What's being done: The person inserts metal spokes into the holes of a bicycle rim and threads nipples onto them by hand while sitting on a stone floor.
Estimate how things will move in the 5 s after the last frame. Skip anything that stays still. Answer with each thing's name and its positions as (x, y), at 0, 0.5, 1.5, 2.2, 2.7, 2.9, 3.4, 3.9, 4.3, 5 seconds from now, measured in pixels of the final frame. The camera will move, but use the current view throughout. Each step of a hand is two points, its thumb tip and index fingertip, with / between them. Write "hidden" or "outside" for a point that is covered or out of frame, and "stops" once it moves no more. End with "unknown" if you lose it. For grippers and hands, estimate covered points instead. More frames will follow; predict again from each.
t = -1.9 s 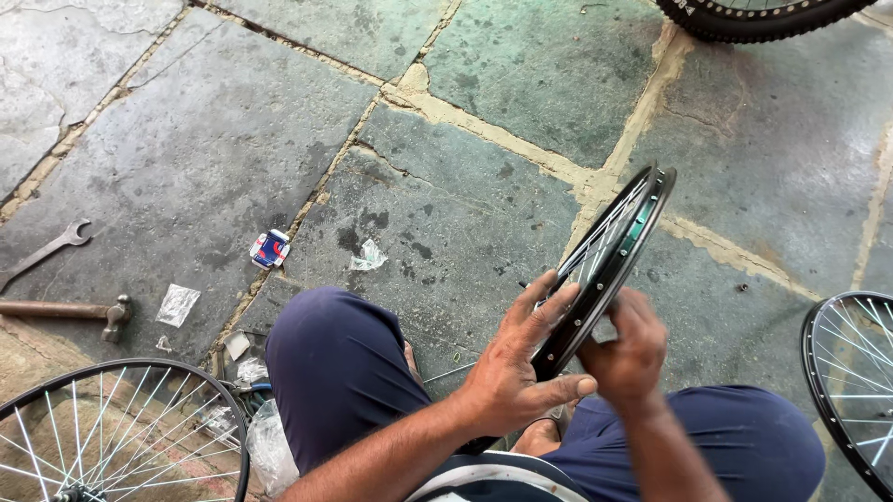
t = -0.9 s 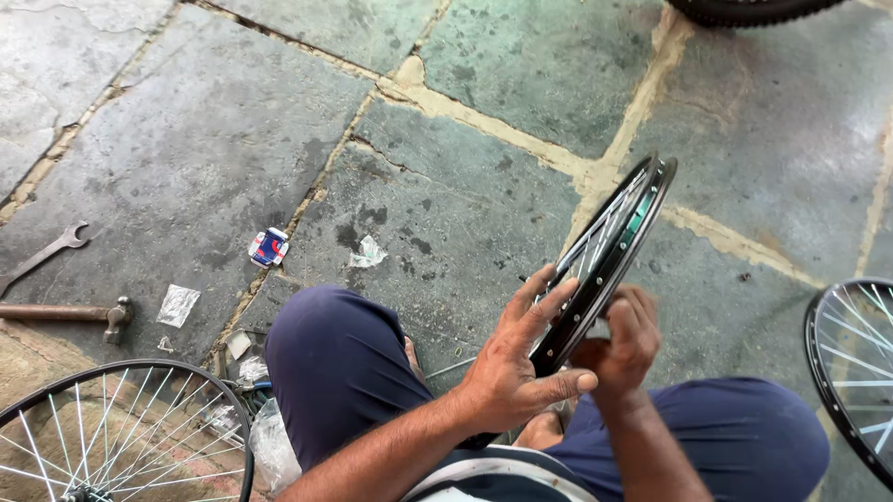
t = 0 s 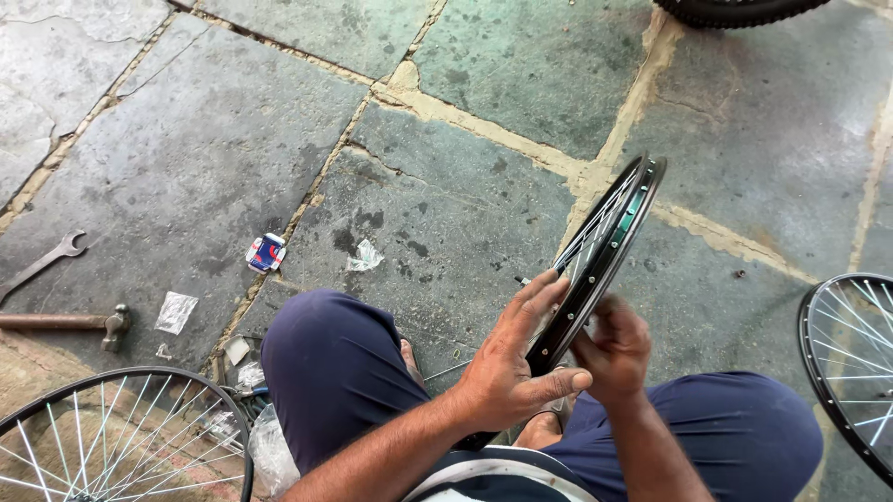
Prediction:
black spoked bicycle wheel: (580, 278) (563, 290) (571, 282) (579, 281) (579, 278) (577, 281) (578, 283) (582, 278) stops
left hand: (586, 386)/(558, 280) (555, 354)/(547, 253) (573, 381)/(525, 268) (579, 381)/(532, 265) (581, 385)/(564, 280) (572, 384)/(555, 279) (573, 384)/(555, 280) (585, 380)/(560, 279) (581, 386)/(568, 288) (581, 385)/(571, 288)
right hand: (570, 327)/(576, 301) (601, 318)/(599, 302) (584, 314)/(586, 294) (555, 286)/(586, 299) (575, 323)/(563, 285) (564, 303)/(585, 275) (562, 313)/(556, 283) (562, 289)/(583, 299) (609, 320)/(590, 280) (557, 317)/(548, 290)

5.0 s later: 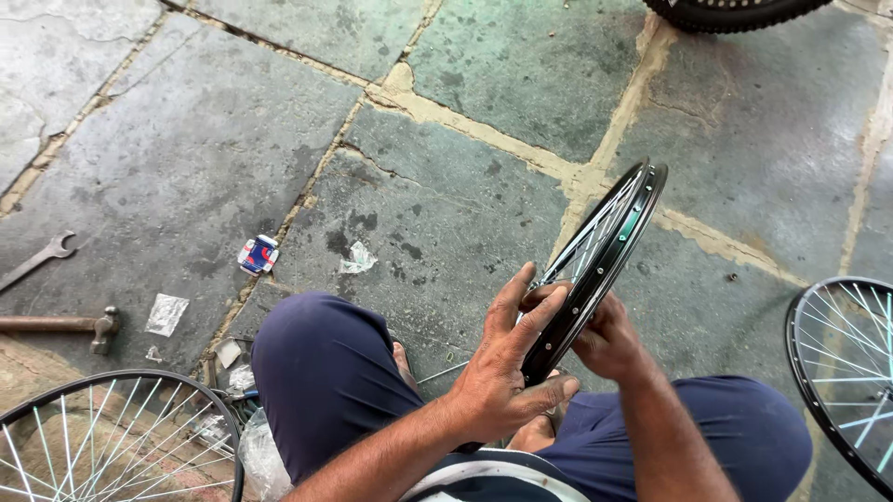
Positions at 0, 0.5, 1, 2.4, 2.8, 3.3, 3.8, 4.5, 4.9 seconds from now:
black spoked bicycle wheel: (578, 283) (578, 286) (583, 287) (562, 290) (544, 303) (561, 302) stops
small metal spoke key: hidden hidden hidden hidden (560, 316) (567, 321) (575, 327) (576, 331) (569, 331)
left hand: (574, 390)/(563, 293) (573, 391)/(559, 291) (556, 406)/(546, 309) (575, 383)/(535, 268) (584, 290)/(576, 194) (524, 394)/(532, 302) (575, 369)/(545, 270) (574, 375)/(548, 276) (573, 375)/(529, 270)
right hand: (549, 321)/(540, 295) (581, 338)/(556, 298) (589, 295)/(572, 290) (539, 345)/(554, 317) (572, 319)/(570, 302) (583, 308)/(570, 288) (548, 311)/(569, 308) (543, 315)/(568, 310) (567, 325)/(554, 295)

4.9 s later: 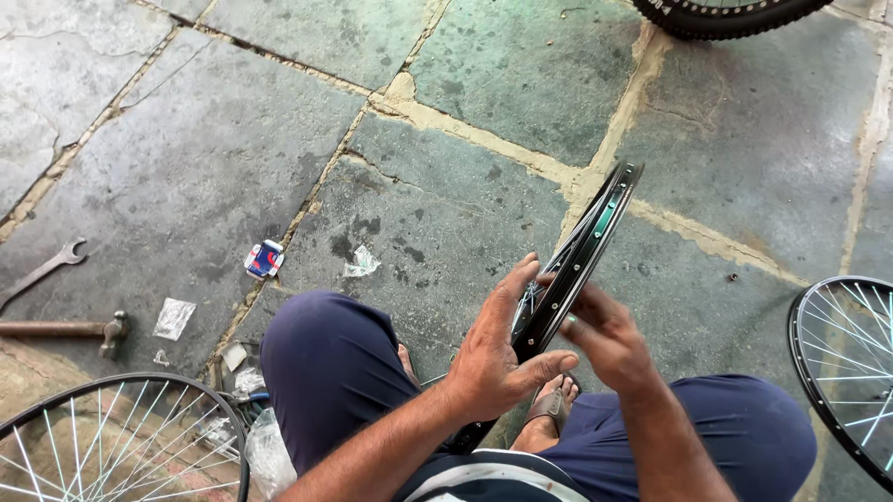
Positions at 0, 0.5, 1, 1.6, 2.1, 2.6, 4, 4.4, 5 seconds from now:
black spoked bicycle wheel: (560, 286) (561, 273) (561, 263) (561, 281) (558, 285) (561, 285) (563, 279) stops
right hand: (566, 317)/(553, 288) (568, 311)/(558, 288) (548, 307)/(564, 296) (551, 313)/(573, 309) (546, 333)/(546, 293) (563, 317)/(550, 297) (562, 327)/(562, 306) (554, 336)/(551, 302) (574, 323)/(557, 296)

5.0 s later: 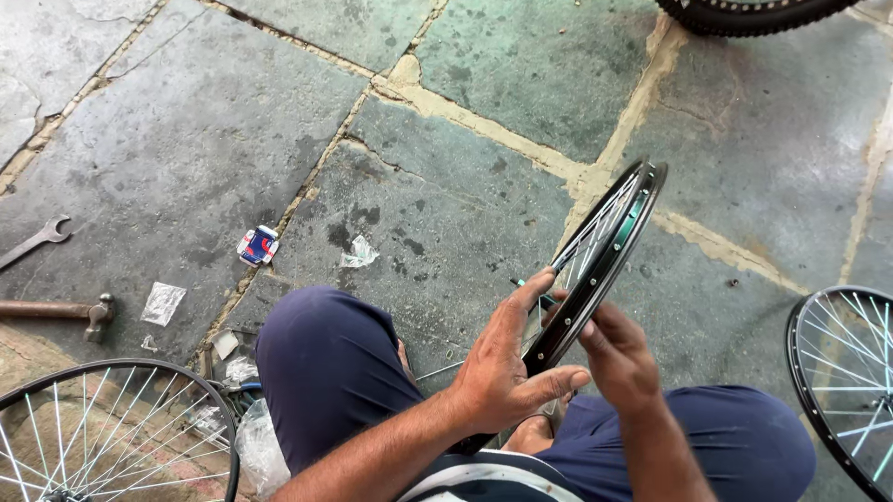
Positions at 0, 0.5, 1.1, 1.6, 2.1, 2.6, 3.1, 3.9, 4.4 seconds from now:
right hand: (579, 328)/(563, 300) (560, 304)/(587, 320) (563, 339)/(563, 305) (572, 329)/(564, 307) (540, 317)/(580, 314) (580, 328)/(562, 296) (538, 318)/(581, 324) (557, 339)/(562, 301) (556, 324)/(572, 307)

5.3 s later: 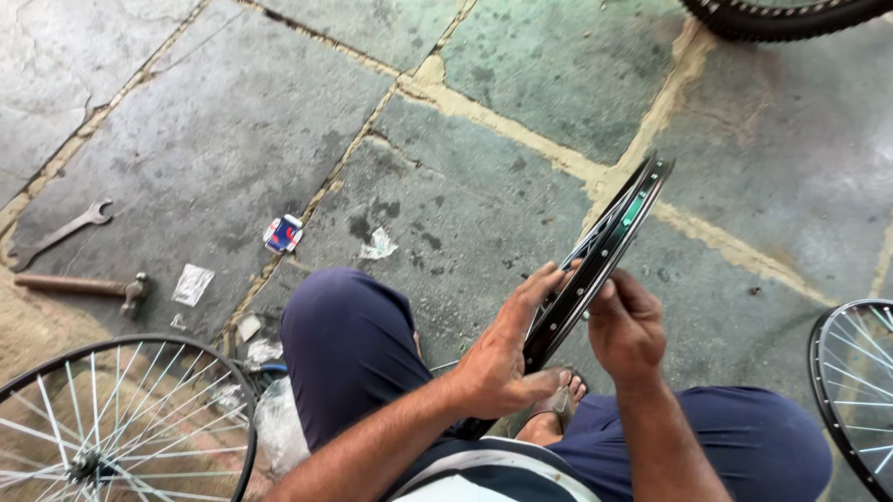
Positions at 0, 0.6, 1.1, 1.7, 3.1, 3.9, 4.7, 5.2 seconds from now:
black spoked bicycle wheel: (579, 276) (587, 275) (590, 281) (594, 291) (588, 275) stops
left hand: (560, 377)/(551, 271) (585, 380)/(564, 274) (585, 383)/(571, 281) (588, 392)/(572, 294) (588, 377)/(569, 277) (592, 383)/(576, 282) (589, 385)/(576, 284) (584, 381)/(570, 283)
right hand: (604, 293)/(589, 272) (583, 320)/(599, 300) (576, 309)/(587, 288) (611, 326)/(578, 300) (584, 311)/(595, 291) (591, 304)/(600, 299) (574, 312)/(602, 292) (559, 309)/(562, 282)

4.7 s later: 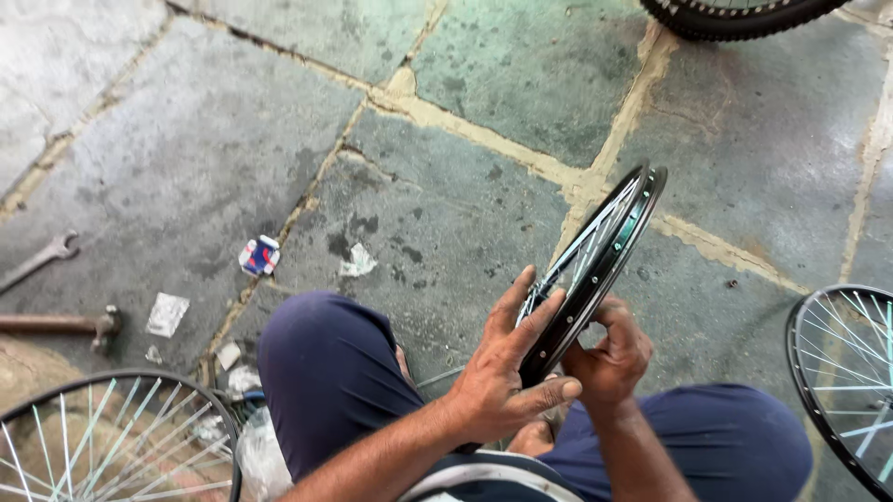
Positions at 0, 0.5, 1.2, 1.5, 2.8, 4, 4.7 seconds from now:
right hand: (557, 318)/(582, 296) (542, 315)/(543, 288) (563, 316)/(568, 299) (584, 320)/(561, 291) (563, 317)/(567, 298) (563, 336)/(562, 294) (580, 325)/(561, 289)

